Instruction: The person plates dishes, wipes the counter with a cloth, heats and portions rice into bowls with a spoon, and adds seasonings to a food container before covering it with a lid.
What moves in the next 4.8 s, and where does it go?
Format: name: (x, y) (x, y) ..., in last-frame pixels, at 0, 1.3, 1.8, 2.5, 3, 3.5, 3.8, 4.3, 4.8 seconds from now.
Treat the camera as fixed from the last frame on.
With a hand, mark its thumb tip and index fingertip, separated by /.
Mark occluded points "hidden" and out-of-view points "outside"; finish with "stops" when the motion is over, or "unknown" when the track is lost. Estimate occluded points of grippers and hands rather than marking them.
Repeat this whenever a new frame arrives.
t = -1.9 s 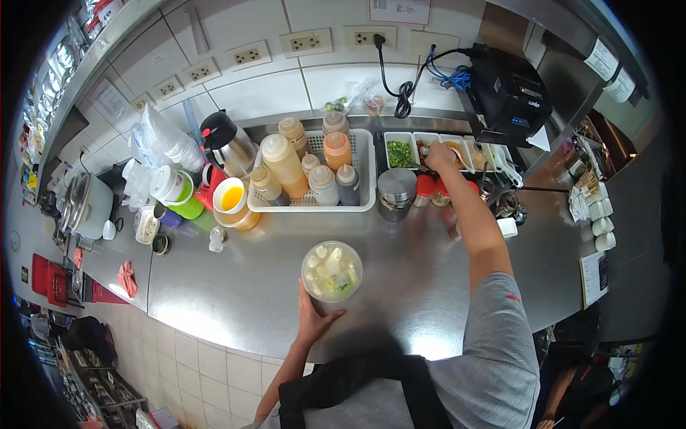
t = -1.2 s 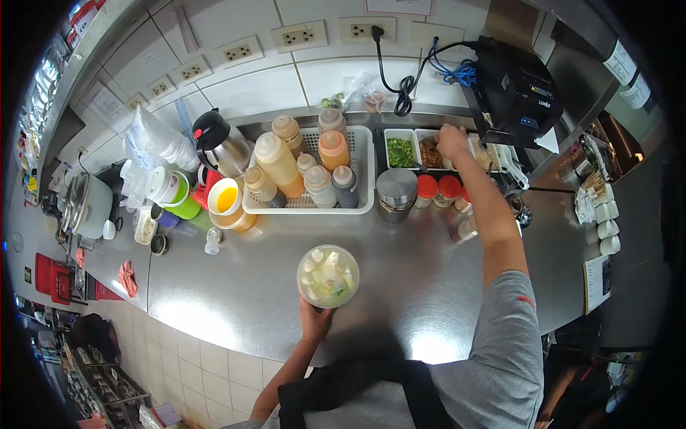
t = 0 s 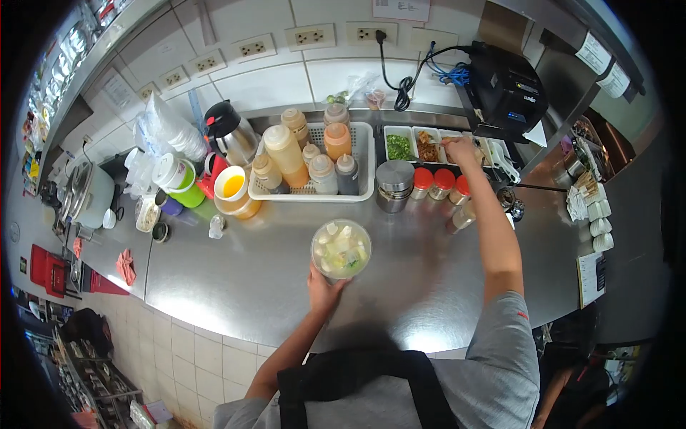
small metal condiment spoon: (426, 140) hidden (418, 139) (419, 146) (360, 223) (437, 149) hidden hidden hidden
left hand: (349, 279)/(320, 256) (350, 278)/(318, 256) (353, 276)/(319, 253) (354, 277)/(327, 246) (354, 276)/(322, 244) (351, 281)/(317, 253) (335, 297)/(297, 264) (284, 319)/(252, 292) unknown
right hand: (445, 145)/(444, 143) (409, 131)/(408, 131) (421, 137)/(419, 139) (424, 144)/(423, 143) (384, 226)/(379, 220) (445, 160)/(444, 158) (418, 153)/(420, 148) unknown

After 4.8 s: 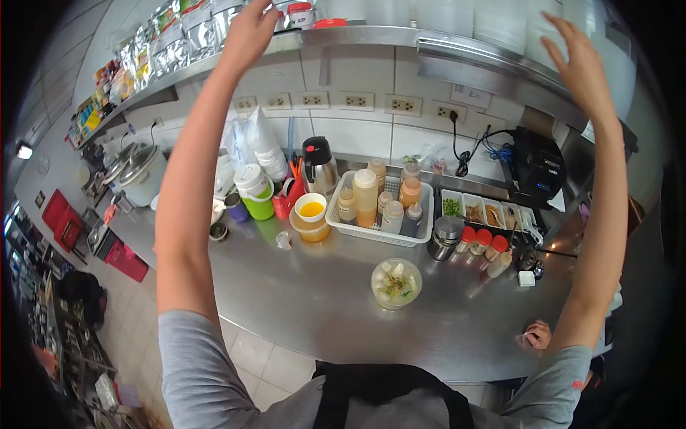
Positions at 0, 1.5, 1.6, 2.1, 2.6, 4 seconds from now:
small jar with red lid: hidden (504, 314) (526, 331) (523, 327) hidden hidden
left hand: (273, 24)/(278, 3) (407, 310)/(415, 282) (386, 290)/(390, 267) (369, 268)/(370, 259) (308, 272)/(313, 269) (326, 294)/(331, 292)
right hand: (550, 36)/(549, 15) (491, 314)/(504, 314) (518, 327)/(531, 330) (441, 271)/(444, 265) outside unknown

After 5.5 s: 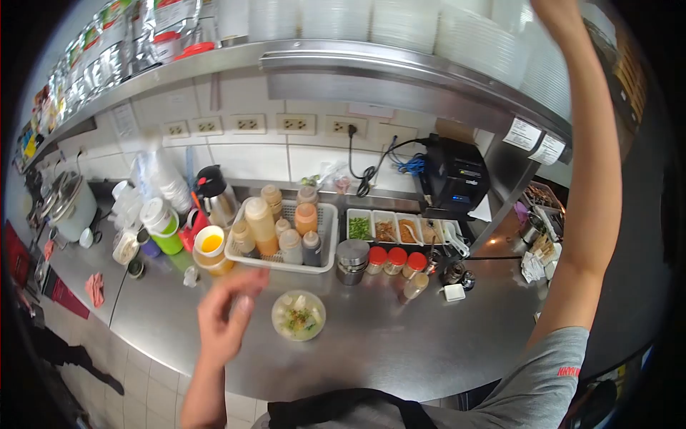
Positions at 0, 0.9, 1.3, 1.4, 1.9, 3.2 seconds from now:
clear round plastic lid: hidden (144, 203) (141, 203) (137, 203) (167, 234) (299, 310)
left hand: (246, 304)/(251, 272) (132, 273)/(141, 195) (136, 264)/(129, 208) (137, 262)/(129, 211) (170, 275)/(168, 262) (298, 320)/(284, 296)
right hand: outside (177, 267)/(174, 249) (167, 262)/(157, 239) (162, 251)/(152, 237) (367, 21)/(388, 24) (308, 308)/(309, 292)

